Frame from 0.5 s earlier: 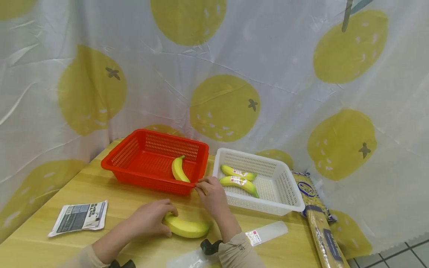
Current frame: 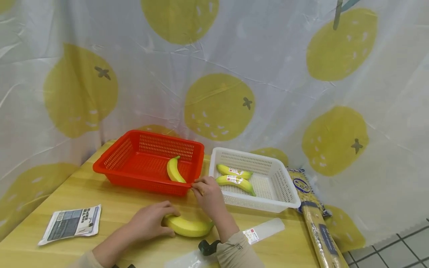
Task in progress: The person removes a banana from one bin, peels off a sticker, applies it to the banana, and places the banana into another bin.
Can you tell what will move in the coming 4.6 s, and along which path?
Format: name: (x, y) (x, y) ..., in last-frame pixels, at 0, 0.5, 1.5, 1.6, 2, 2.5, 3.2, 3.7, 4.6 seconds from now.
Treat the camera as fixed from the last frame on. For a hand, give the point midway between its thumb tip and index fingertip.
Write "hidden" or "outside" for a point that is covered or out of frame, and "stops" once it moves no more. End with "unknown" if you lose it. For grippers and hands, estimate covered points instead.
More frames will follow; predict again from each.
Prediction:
white sticker backing strip: (237, 242) (237, 242) (219, 252) (216, 249) (209, 242) (201, 229) (199, 224) stops
banana label sticker: hidden (231, 243) (225, 249) (224, 246) (217, 241) (209, 231) (197, 223) (196, 217) (197, 216)
left hand: (173, 226) (174, 225) (185, 237) (186, 239) (182, 233) (176, 214) (190, 224) stops
right hand: (186, 187) (202, 195) (227, 244) (224, 242) (217, 234) (212, 230) (195, 223) (191, 224) (190, 223)

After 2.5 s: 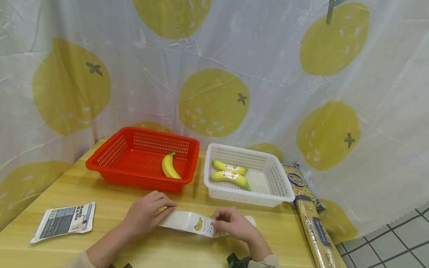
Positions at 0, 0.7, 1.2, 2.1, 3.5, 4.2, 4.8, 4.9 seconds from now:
white sticker backing strip: (195, 223) (193, 218) (191, 216) (191, 216) (194, 218) (198, 216) (204, 214) (205, 214)
banana label sticker: (204, 226) (191, 218) (191, 212) stops
left hand: (171, 210) (185, 220) (185, 220) (184, 220) (183, 218) (180, 217) stops
right hand: (207, 225) (190, 218) (186, 220) (185, 219) (186, 221) (192, 217) (200, 212) (202, 212)

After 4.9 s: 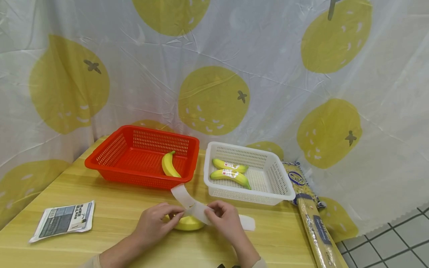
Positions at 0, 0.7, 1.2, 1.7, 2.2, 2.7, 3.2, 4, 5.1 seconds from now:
white sticker backing strip: (204, 213) (227, 210) (230, 212) stops
banana label sticker: (190, 208) (189, 213) (192, 212) (190, 216) (181, 221) stops
left hand: (178, 215) (176, 214) (178, 217) (179, 217) (174, 217) (173, 218) (175, 220) stops
right hand: (201, 211) (228, 208) (208, 205) (190, 212) (181, 219) (181, 219) (180, 221) (185, 224) (181, 224)

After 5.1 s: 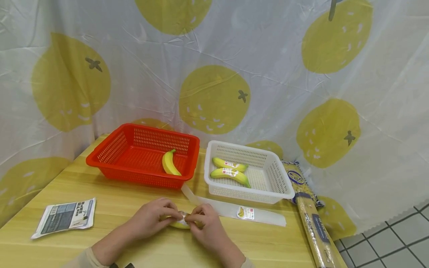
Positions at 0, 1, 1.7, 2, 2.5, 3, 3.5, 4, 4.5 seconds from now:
yellow banana with green stem: (183, 223) (183, 222) (183, 223) (183, 223) (181, 221) (183, 221) (187, 225) (211, 230) (219, 228)
banana label sticker: (184, 218) (183, 217) (183, 219) (183, 219) (180, 217) (183, 218) (192, 224) (217, 228) (225, 228)
left hand: (175, 221) (175, 218) (178, 218) (179, 219) (177, 219) (174, 218) (179, 205) (208, 183) (207, 182)
right hand: (182, 221) (183, 219) (181, 219) (180, 220) (179, 220) (184, 219) (193, 228) (218, 234) (227, 233)

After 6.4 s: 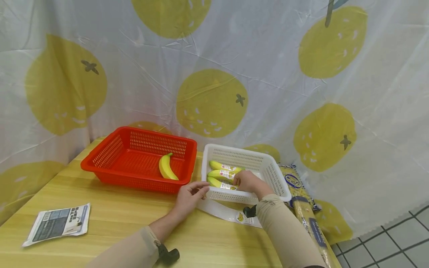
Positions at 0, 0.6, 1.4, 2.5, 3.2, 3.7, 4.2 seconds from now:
yellow banana: (165, 167) (165, 167) (165, 167) (167, 169) (163, 174) (163, 174) (156, 167)
left hand: (205, 188) (204, 188) (205, 188) (163, 164) (154, 170) (145, 172) (138, 164)
right hand: (231, 190) (230, 192) (225, 180) (175, 185) stops

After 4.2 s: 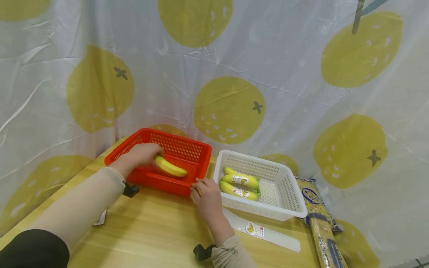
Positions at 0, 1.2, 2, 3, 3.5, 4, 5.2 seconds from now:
yellow banana: (170, 167) (190, 238) (193, 240) stops
white sticker backing strip: (243, 226) (243, 226) (240, 223) (240, 228) (199, 222) (196, 215) (195, 212)
left hand: (154, 164) (175, 236) (177, 233) (177, 233) (189, 222) (184, 220) (187, 224)
right hand: (186, 187) (188, 187) (249, 220) (242, 230) (199, 222) (201, 218) (190, 225)

